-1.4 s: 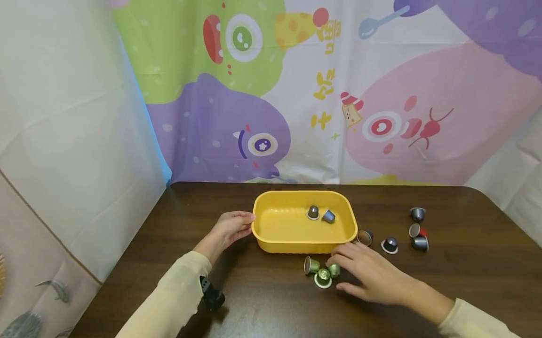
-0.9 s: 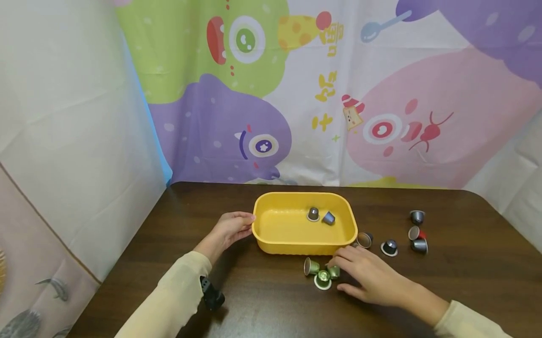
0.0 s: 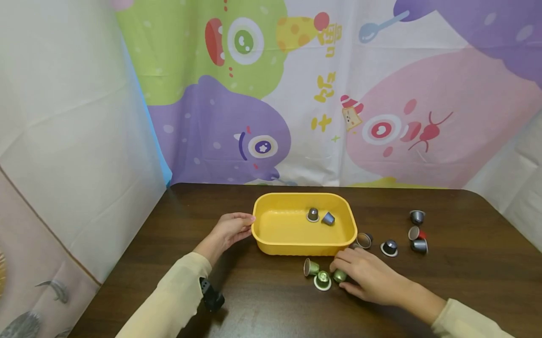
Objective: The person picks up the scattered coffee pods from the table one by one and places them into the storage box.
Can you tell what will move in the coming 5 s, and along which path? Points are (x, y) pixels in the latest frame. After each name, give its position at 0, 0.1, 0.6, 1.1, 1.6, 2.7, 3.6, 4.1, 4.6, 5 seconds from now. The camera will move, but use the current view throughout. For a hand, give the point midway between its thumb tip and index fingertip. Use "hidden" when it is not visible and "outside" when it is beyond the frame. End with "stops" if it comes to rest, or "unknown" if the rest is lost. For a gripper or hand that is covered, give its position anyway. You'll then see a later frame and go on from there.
green coffee pod: (340, 276) (340, 276) (340, 275) (340, 273) (343, 270) (340, 262) (336, 253) (335, 244) (336, 235) (334, 229)
right hand: (329, 273) (329, 273) (330, 271) (330, 269) (332, 266) (330, 259) (327, 251) (326, 244) (326, 236) (323, 230)

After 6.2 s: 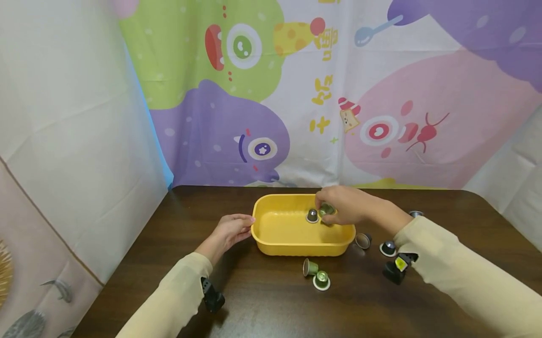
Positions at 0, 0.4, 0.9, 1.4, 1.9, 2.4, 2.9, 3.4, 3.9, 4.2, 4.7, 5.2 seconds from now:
green coffee pod: (326, 210) (323, 204) (315, 200) (307, 197) (301, 197) (301, 197) (302, 223) stops
right hand: (316, 214) (313, 209) (306, 204) (300, 202) (297, 202) (296, 202) (300, 207) (303, 220) (304, 230) (306, 235) (311, 246) (311, 255)

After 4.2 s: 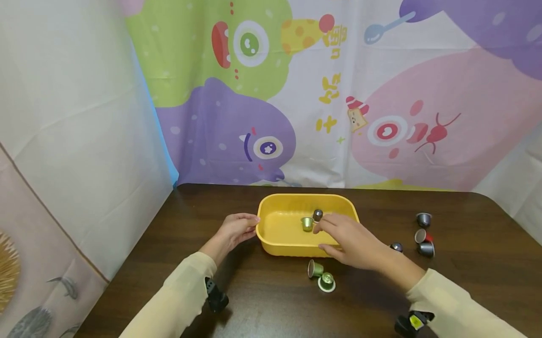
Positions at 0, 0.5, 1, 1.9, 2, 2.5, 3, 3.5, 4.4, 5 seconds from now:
right hand: (312, 236) (316, 247) (317, 257) (320, 271) (320, 271) (318, 274) (318, 276) (321, 282) stops

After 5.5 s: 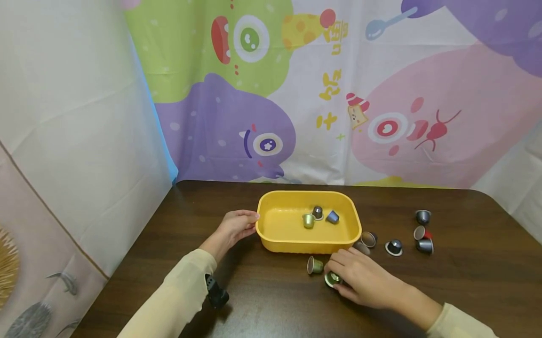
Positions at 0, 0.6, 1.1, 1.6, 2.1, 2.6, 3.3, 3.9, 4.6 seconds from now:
green coffee pod: (332, 279) (331, 277) (330, 275) (331, 273) (332, 271) (334, 269) (335, 263) (337, 259) (338, 250)
right hand: (323, 274) (322, 272) (321, 270) (323, 269) (325, 267) (325, 266) (326, 260) (327, 257) (328, 248)

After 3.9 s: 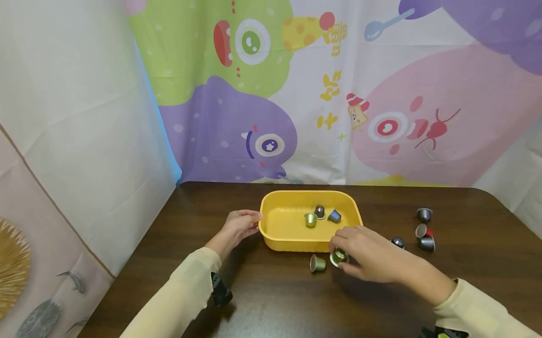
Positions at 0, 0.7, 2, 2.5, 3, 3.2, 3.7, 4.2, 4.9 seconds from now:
green coffee pod: (339, 256) (340, 247) (338, 228) (337, 222) (332, 214) (329, 213) (322, 207) (316, 196) (311, 205)
right hand: (329, 255) (330, 246) (330, 229) (328, 224) (324, 216) (321, 213) (317, 208) (312, 203) (303, 196)

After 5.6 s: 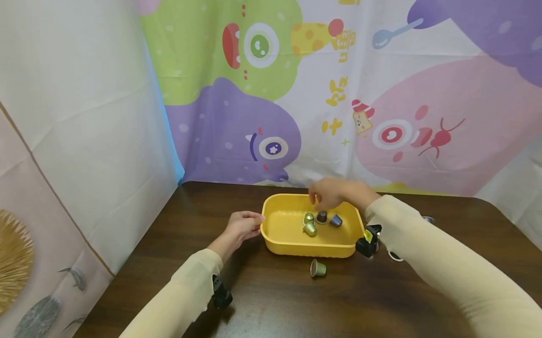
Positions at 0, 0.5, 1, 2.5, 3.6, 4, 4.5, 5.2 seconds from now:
green coffee pod: (318, 269) (318, 269) (318, 269) (318, 269) (318, 269) (321, 280) (321, 281) (324, 277)
right hand: (310, 205) (316, 221) (318, 228) (314, 256) (311, 271) (312, 278) (314, 278) (316, 275)

